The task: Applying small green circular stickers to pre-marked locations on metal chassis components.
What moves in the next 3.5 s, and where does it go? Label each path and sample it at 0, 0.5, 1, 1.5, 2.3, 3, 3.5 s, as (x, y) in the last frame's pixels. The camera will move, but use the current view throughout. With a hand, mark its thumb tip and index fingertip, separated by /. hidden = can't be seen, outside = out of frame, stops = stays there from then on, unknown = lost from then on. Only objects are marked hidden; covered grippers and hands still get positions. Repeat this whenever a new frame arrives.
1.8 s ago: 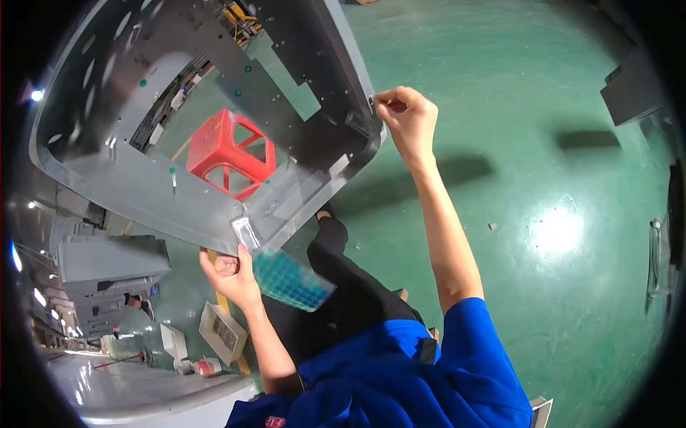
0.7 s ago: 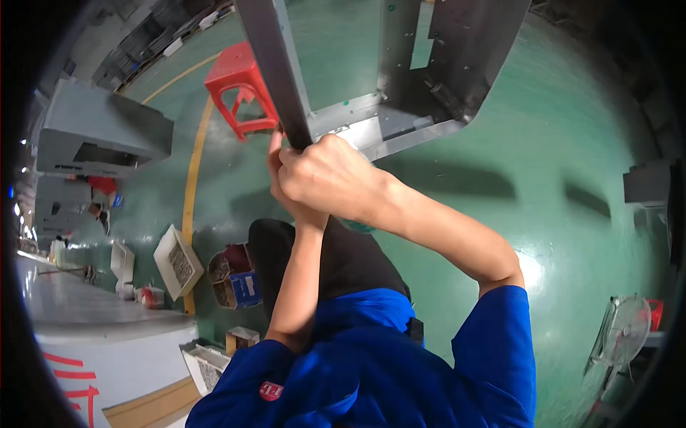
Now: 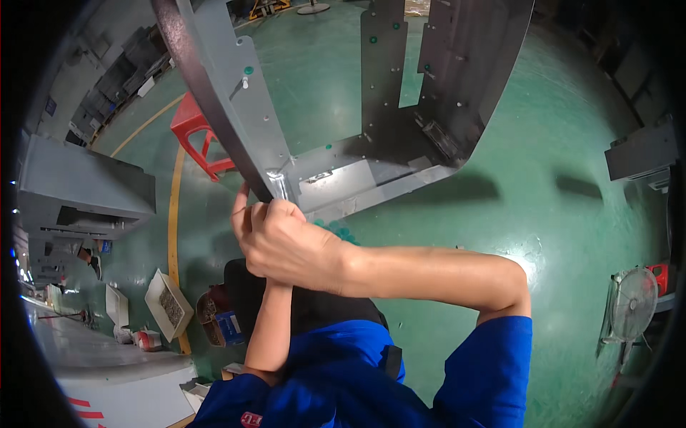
clear sheet of green dot stickers: (338, 231) (331, 241) (332, 273) (332, 262) (302, 255) (315, 262) (317, 252)
gray metal chassis: (343, 91) (338, 111) (355, 118) (351, 138) (364, 50) (346, 113) (347, 114)
left hand: (287, 204)/(280, 207) (294, 209)/(285, 231) (301, 209)/(258, 191) (309, 206)/(263, 178) (272, 193)/(225, 163) (289, 199)/(238, 173) (290, 192)/(240, 172)
right hand: (285, 229)/(268, 206) (285, 241)/(264, 214) (310, 252)/(316, 251) (354, 237)/(349, 233) (498, 166)/(491, 162) (495, 143)/(505, 152) (450, 225)/(455, 221)

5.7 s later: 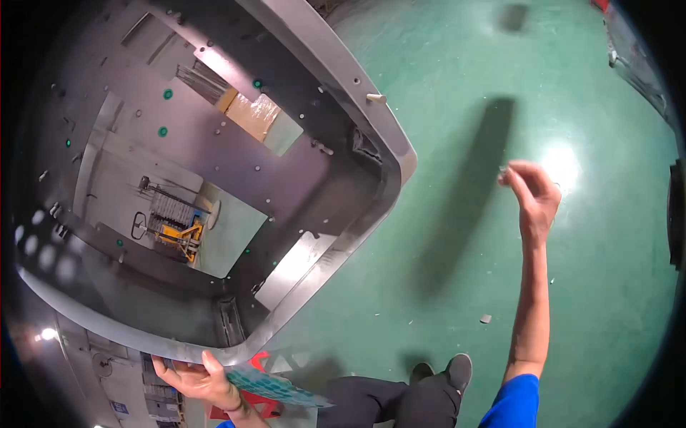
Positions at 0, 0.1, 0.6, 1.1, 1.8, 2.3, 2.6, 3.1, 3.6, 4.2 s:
clear sheet of green dot stickers: (277, 387) (278, 378) (277, 380) (267, 389) outside outside outside outside outside outside
gray metal chassis: (204, 182) (200, 173) (162, 163) (128, 209) outside outside outside hidden hidden hidden
small white masking cap: (502, 171) (425, 75) (360, 75) (379, 64) hidden hidden hidden hidden hidden hidden
left hand: (201, 351)/(151, 343) (207, 348)/(157, 340) (219, 339)/(168, 326) (233, 339)/(180, 325) (324, 375)/(306, 343) (312, 406)/(324, 392) outside outside outside outside/(207, 427)
right hand: (517, 199)/(518, 196) (451, 92)/(451, 73) (376, 87)/(371, 75) (372, 70)/(389, 65) (423, 109)/(441, 30) outside outside outside outside outside

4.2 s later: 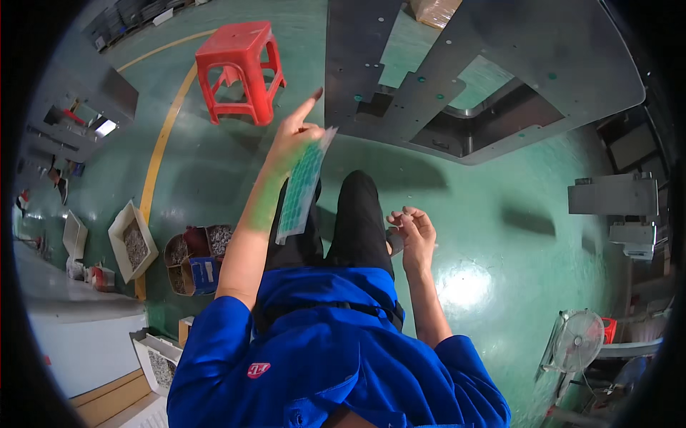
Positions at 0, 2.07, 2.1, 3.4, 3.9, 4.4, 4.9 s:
clear sheet of green dot stickers: (303, 184) (396, 197) (396, 198) (424, 209) (422, 201) (416, 191) (432, 190)
gray metal chassis: (466, 75) (481, 113) (484, 112) (542, 129) (548, 125) (537, 158) (537, 157)
green round sticker: hidden (449, 126) (449, 125) hidden (493, 140) (507, 142) hidden
left hand: (319, 134)/(319, 96) (414, 136)/(410, 103) (414, 136)/(411, 103) (463, 163)/(474, 158) (460, 159)/(468, 146) (460, 152)/(468, 142) (463, 156)/(469, 148)
right hand: (407, 214)/(405, 212) (446, 133)/(455, 129) (446, 133)/(455, 129) (508, 147)/(509, 146) (499, 151)/(503, 148) (510, 145)/(503, 143) (517, 148)/(515, 145)

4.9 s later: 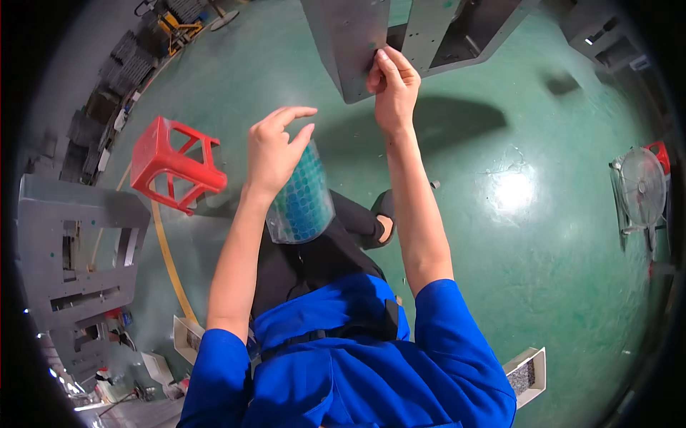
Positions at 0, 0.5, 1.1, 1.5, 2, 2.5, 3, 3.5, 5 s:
clear sheet of green dot stickers: (300, 196) (314, 196) (322, 194) (334, 193) (334, 164) (383, 167) (426, 202) (451, 212) (604, 227)
gray metal chassis: (413, 37) outside (461, 21) (468, 40) (467, 24) (458, 55) (458, 55) hidden hidden
green round sticker: hidden hidden (413, 58) (430, 55) (453, 53) hidden hidden hidden hidden
left hand: (310, 128)/(311, 113) (317, 133)/(318, 119) (330, 125)/(334, 111) (341, 126)/(347, 116) (357, 100)/(361, 90) (406, 96)/(405, 91) (457, 155)/(455, 146) (464, 183)/(463, 179) (597, 201)/(595, 201)
right hand: (377, 52)/(373, 49) (384, 49)/(389, 51) (421, 68)/(417, 54) (439, 58)/(439, 54) (460, 56)/(451, 52) (463, 123)/(442, 111) (452, 190)/(450, 187) (479, 192)/(492, 186) (598, 209)/(604, 210)

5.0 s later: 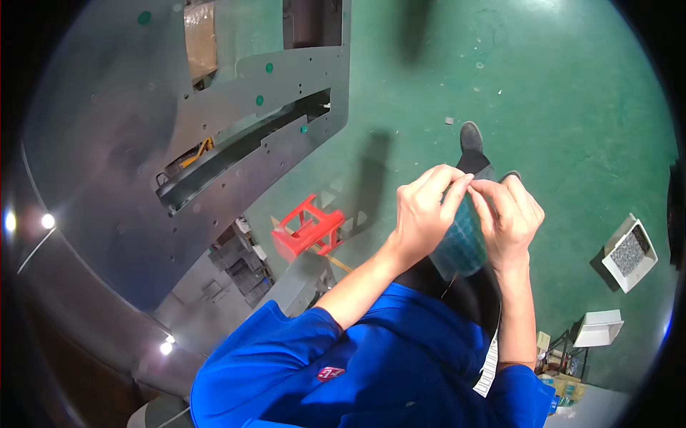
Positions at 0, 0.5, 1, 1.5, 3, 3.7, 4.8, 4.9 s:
clear sheet of green dot stickers: (459, 241) (351, 231) (236, 173) (229, 185) (275, 176) (287, 188) (283, 155) (284, 153)
gray metal chassis: (188, 128) (188, 128) (132, 125) (165, 157) (141, 29) (152, 6) hidden hidden
green round sticker: hidden hidden (423, 110) (305, 107) outside outside hidden hidden
left hand: (465, 179)/(462, 180) (308, 130)/(303, 100) (252, 122)/(260, 99) (202, 149)/(201, 144) (226, 95)/(219, 76) (224, 86)/(217, 69) (222, 55)/(216, 39) (223, 52)/(217, 37)
right hand: (473, 189)/(482, 187) (410, 123)/(416, 122) (426, 111)/(434, 112) (314, 106)/(318, 106) outside outside unknown

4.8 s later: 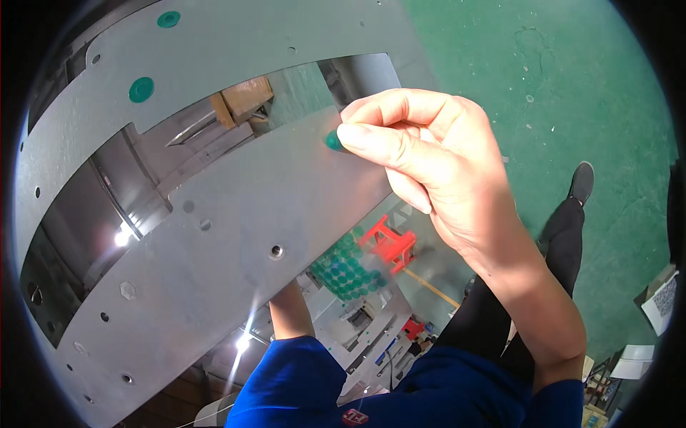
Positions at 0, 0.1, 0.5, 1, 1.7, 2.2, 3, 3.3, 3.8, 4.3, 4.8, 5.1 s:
clear sheet of green dot stickers: (350, 267) (350, 267) (358, 264) (378, 214) (510, 306) (572, 210) hidden hidden hidden hidden hidden hidden
gray metal chassis: (204, 171) (202, 168) (162, 175) (67, 140) hidden hidden hidden hidden hidden hidden hidden hidden
left hand: (296, 190)/(287, 178) (296, 189)/(287, 176) (292, 178)/(284, 165) (311, 156)/(303, 145) (609, 215)/(611, 200) (549, 112)/(538, 108) unknown
right hand: (355, 134)/(345, 134) (355, 127)/(344, 127) (345, 117)/(347, 115) (394, 52)/(395, 50) (649, 188)/(641, 181) unknown

